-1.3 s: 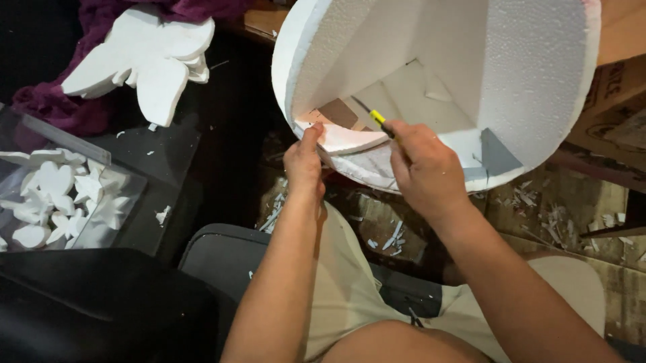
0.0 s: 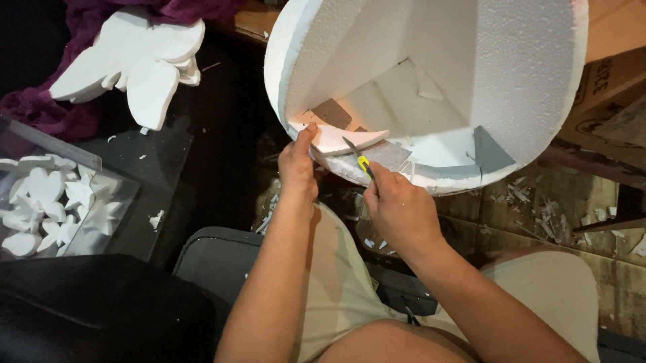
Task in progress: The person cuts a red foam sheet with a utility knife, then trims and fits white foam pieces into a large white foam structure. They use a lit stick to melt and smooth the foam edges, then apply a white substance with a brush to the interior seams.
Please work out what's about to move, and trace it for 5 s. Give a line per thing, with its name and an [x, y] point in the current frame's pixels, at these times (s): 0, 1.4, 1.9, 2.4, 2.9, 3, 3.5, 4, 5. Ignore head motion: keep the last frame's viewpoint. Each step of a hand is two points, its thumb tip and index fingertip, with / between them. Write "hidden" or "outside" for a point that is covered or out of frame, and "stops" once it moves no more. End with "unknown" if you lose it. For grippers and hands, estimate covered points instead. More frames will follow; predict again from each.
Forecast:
yellow utility knife: [364, 164] [429, 97] [407, 99] [428, 133] stops
thin white glue stick: hidden hidden hidden [419, 45] outside outside outside outside outside
left hand: [319, 121]/[316, 131] [334, 128]/[319, 134] [333, 129]/[318, 135] [332, 134]/[319, 137] stops
right hand: [376, 187]/[375, 170] [435, 127]/[442, 113] [402, 130]/[409, 129] [452, 70]/[461, 64] outside outside outside outside outside

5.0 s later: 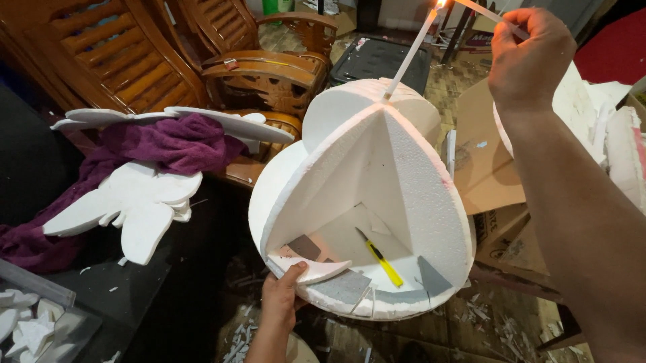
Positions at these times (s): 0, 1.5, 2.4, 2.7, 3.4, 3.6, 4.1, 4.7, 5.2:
thin white glue stick: [492, 15] [496, 23] hidden hidden [431, 311] [432, 314] [331, 244] [337, 241] [338, 240]
left hand: [303, 264]/[294, 260] [303, 264]/[296, 261] [303, 264]/[297, 258] [303, 263]/[291, 259] [301, 261]/[262, 260] [300, 261]/[266, 259] [305, 261]/[267, 259] [302, 262]/[265, 261] [299, 271]/[275, 265]
right hand: [506, 25]/[503, 20] [501, 26]/[494, 26] [515, 42]/[515, 52] [499, 186]/[482, 207] [442, 309]/[436, 311] [414, 305]/[404, 297] [334, 270]/[331, 270] [330, 271]/[332, 269] [328, 271]/[331, 267]

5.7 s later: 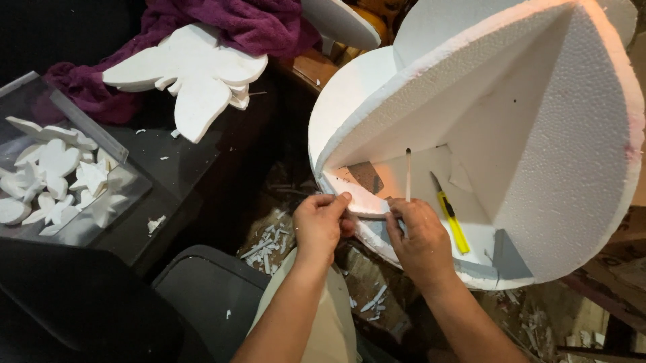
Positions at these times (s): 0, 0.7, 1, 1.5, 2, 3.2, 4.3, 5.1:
thin white glue stick: [409, 184] [421, 200] [404, 205] [378, 192] [366, 170] [356, 173] [367, 179] [363, 184]
left hand: [350, 194]/[340, 201] [356, 202]/[353, 218] [356, 203]/[352, 219] [357, 205]/[353, 222] [359, 208]/[356, 225] [363, 212]/[362, 227] stops
right hand: [387, 213]/[390, 210] [405, 217]/[400, 205] [405, 219]/[399, 205] [375, 193]/[372, 184] [364, 172]/[364, 164] [351, 176]/[354, 172] [365, 176]/[368, 173] [364, 181]/[361, 178]

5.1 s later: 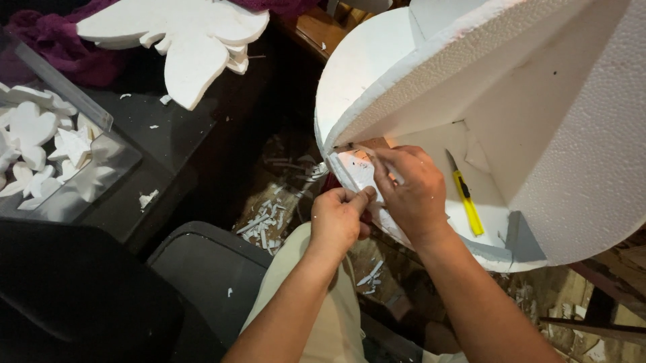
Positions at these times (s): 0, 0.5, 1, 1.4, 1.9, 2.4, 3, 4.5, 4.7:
curved white foam piece: [363, 174] [374, 189] [391, 218] [398, 211] [408, 233] [405, 242] stops
thin white glue stick: [378, 161] [381, 162] [368, 159] [392, 158] [387, 155] [381, 156] [376, 170] [368, 155] [375, 151]
left hand: [373, 193]/[369, 208] [384, 206]/[380, 218] [387, 219]/[384, 230] [393, 214]/[382, 225] [400, 230]/[385, 240] [392, 229]/[378, 237] [393, 226]/[381, 235] [391, 228]/[375, 237] [390, 227]/[374, 237]
right hand: [378, 158]/[377, 155] [377, 158]/[377, 152] [367, 158]/[372, 156] [384, 150]/[390, 164] [385, 153]/[387, 148] [371, 155]/[373, 150] [366, 170]/[362, 168] [358, 163]/[356, 157] [357, 159]/[358, 161]

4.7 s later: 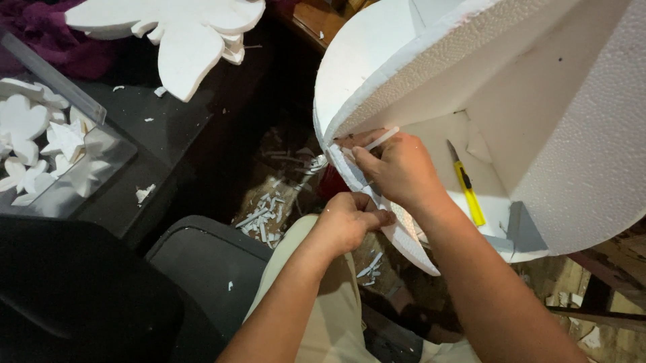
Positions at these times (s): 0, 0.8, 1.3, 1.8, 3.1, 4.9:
curved white foam piece: [403, 236] [404, 234] [394, 226] [387, 229] [391, 224] [382, 186]
thin white glue stick: [374, 142] [379, 144] outside outside outside hidden
left hand: [390, 219]/[374, 229] [389, 221]/[372, 228] [380, 216]/[356, 224] [377, 220]/[353, 225] [379, 219]/[359, 227] [368, 191]/[351, 208]
right hand: [356, 151]/[357, 152] [359, 151]/[365, 181] outside outside outside unknown

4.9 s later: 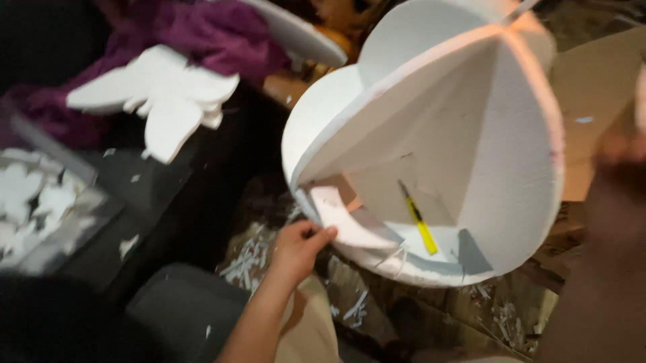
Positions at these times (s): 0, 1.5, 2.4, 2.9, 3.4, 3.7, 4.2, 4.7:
curved white foam piece: [345, 224] [338, 205] stops
left hand: [333, 230]/[319, 246] [331, 208]/[327, 219] [290, 184]/[285, 172] [302, 179]/[294, 168] [307, 180]/[294, 172] [302, 201]/[300, 180] [326, 230]/[331, 188] [336, 224]/[327, 188]

